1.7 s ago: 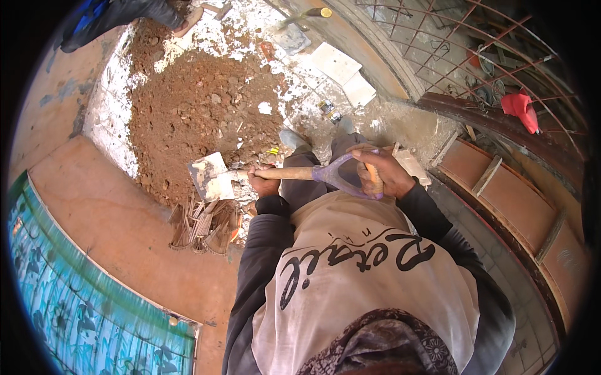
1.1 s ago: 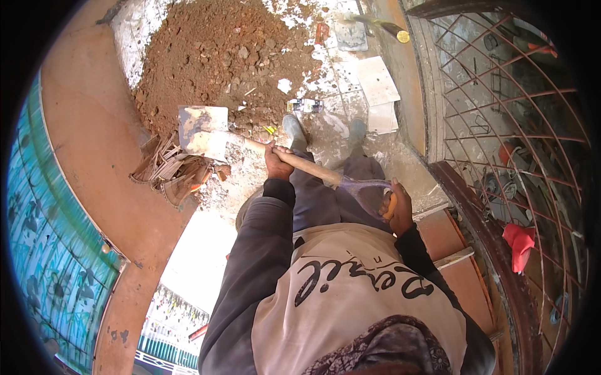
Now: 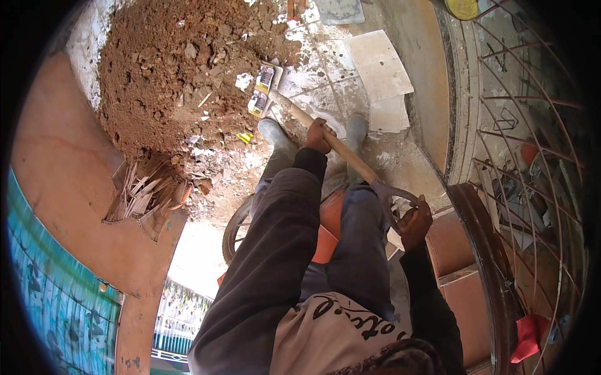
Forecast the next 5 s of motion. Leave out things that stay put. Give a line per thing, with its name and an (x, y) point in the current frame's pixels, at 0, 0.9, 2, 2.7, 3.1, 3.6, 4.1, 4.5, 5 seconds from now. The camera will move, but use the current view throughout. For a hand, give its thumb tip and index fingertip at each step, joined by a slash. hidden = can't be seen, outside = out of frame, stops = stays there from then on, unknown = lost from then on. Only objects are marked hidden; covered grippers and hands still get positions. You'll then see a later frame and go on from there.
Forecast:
shovel with wooden shaft and purple D-handle: (333, 142) (319, 179) (293, 354) (261, 339) outside (140, 311) (121, 282) (109, 257) (111, 302)
orange two-wheeled handcart: (319, 242) (319, 242) (319, 242) (319, 242) (319, 242) (319, 242) (319, 242) (269, 314) (253, 326)
left hand: (324, 119)/(323, 123) (312, 152)/(316, 154) (281, 337)/(289, 338) (246, 374)/(249, 364) (153, 331)/(156, 325) (183, 283)/(194, 261) (238, 304)/(239, 296) (230, 324)/(232, 319) (228, 349)/(233, 349)
right hand: (423, 197)/(415, 207) (483, 206)/(470, 218) outside unknown

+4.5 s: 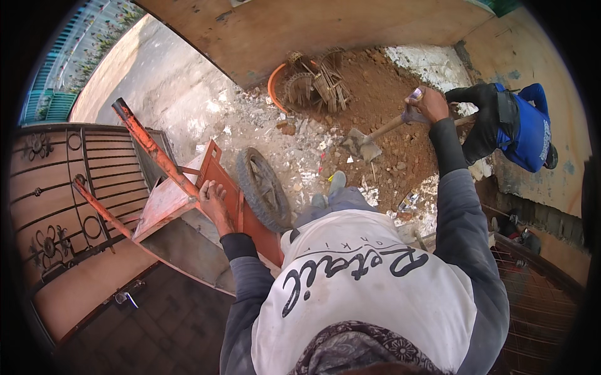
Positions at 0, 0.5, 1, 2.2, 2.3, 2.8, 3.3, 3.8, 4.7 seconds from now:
shovel with wooden shaft and purple D-handle: (387, 128) (360, 83) (334, 73) hidden hidden hidden hidden hidden hidden
orange two-wheeled handcart: (207, 220) (196, 207) (186, 187) (143, 164) (142, 161) (147, 154) (144, 149) (131, 168) (113, 146)
left hand: (211, 183)/(209, 181) (160, 176)/(150, 180) (157, 134)/(154, 140) (165, 145)/(160, 150) (164, 142)/(159, 148) (166, 149)/(157, 157) (165, 129)/(157, 135) (171, 133)/(162, 139) (159, 101)/(150, 109)
right hand: (407, 101)/(417, 96) (382, 69)/(381, 52) (353, 57)/(351, 39) (113, 103)/(116, 129) (113, 104)/(117, 126) (109, 111)/(124, 114) (121, 103)/(129, 98) (112, 105)/(120, 100) (108, 82)/(118, 75)

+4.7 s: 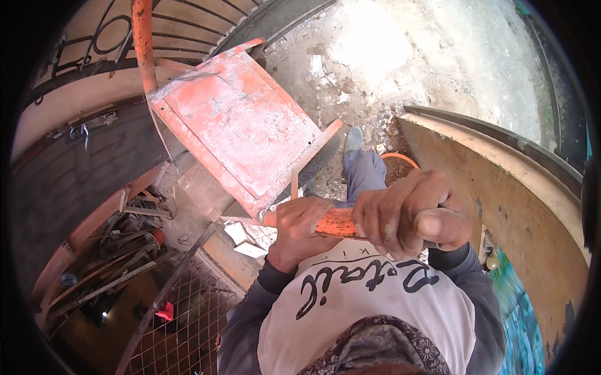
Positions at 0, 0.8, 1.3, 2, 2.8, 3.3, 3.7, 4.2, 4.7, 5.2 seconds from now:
shovel with wooden shaft and purple D-handle: hidden hidden (363, 317) (345, 318) (318, 332) (321, 310) (318, 310) (298, 317) (260, 287) (236, 251)
orange two-wheeled handcart: (239, 136) (212, 210) (248, 233) (264, 220) (262, 243) stops
left hand: (345, 225)/(333, 206) (386, 198)/(373, 177) (374, 182)/(359, 167) (385, 168)/(362, 131) (293, 263)/(293, 255) (324, 299)/(318, 298) (318, 291)/(315, 290) (302, 298)/(299, 295) (276, 276)/(275, 275) (235, 251)/(234, 251)
right hand: (429, 219)/(422, 249) (441, 185)/(420, 178) (364, 283)/(360, 278) (340, 334)/(334, 332) (314, 345)/(313, 341) (300, 335)/(298, 335) (294, 326)/(291, 324) (272, 328)/(268, 323) (214, 305)/(212, 302) (187, 286)/(186, 279)

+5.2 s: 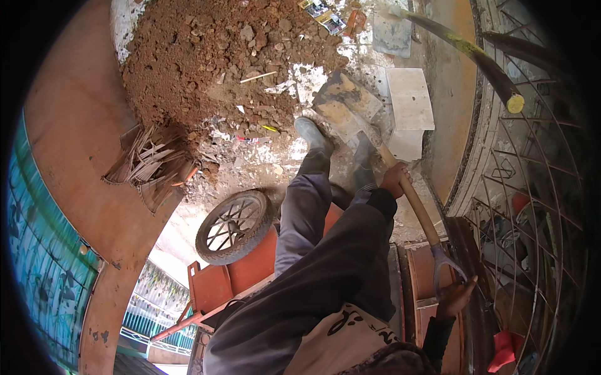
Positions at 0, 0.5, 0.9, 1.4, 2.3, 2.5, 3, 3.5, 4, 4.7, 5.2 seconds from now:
shovel with wooden shaft and purple D-handle: (394, 169) (357, 130) (338, 130) (302, 184) (318, 291) (326, 269) (297, 304) (288, 269) (396, 163) (338, 137) (301, 189)
left hand: (404, 162)/(403, 166) (348, 110)/(349, 113) (324, 109)/(328, 111) (293, 166)/(294, 171) (305, 281)/(307, 284) (313, 263)/(319, 259) (278, 307)/(282, 306) (248, 268)/(257, 272) (395, 144)/(395, 151) (320, 121)/(324, 124) (279, 172)/(283, 174)
right hand: (479, 279)/(465, 280) (454, 182)/(443, 191) (447, 176)/(437, 185) (488, 211)/(472, 225) (385, 229)/(406, 235) (362, 199)/(379, 202) (335, 214)/(352, 216) (449, 232)/(448, 245) (491, 256)/(483, 265) (434, 158)/(432, 169) (453, 189)/(452, 202)

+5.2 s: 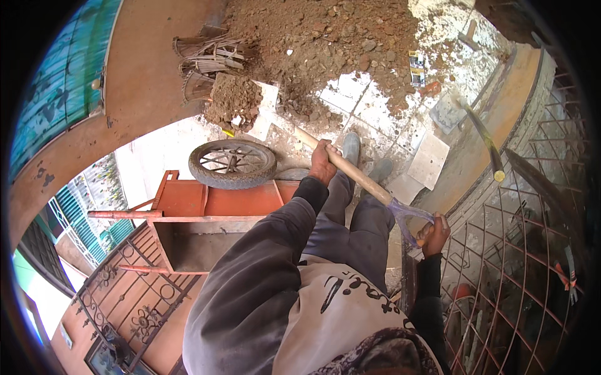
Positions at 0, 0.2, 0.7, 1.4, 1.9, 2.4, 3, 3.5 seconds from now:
shovel with wooden shaft and purple D-handle: (336, 159) (305, 183) (249, 256) (346, 187) (405, 205) (394, 130) (369, 158) (287, 203)
left hand: (326, 140)/(329, 142) (294, 162)/(295, 167) (232, 233)/(238, 240) (344, 164)/(345, 166) (410, 203)/(408, 204) (393, 118)/(394, 119) (367, 142)/(366, 144) (275, 181)/(277, 183)
right hand: (438, 213)/(433, 222) (442, 224)/(434, 235) (386, 289)/(391, 271) (420, 267)/(409, 273) (418, 293)/(408, 297) (420, 202)/(413, 204) (428, 231)/(421, 237) (424, 238)/(422, 243)

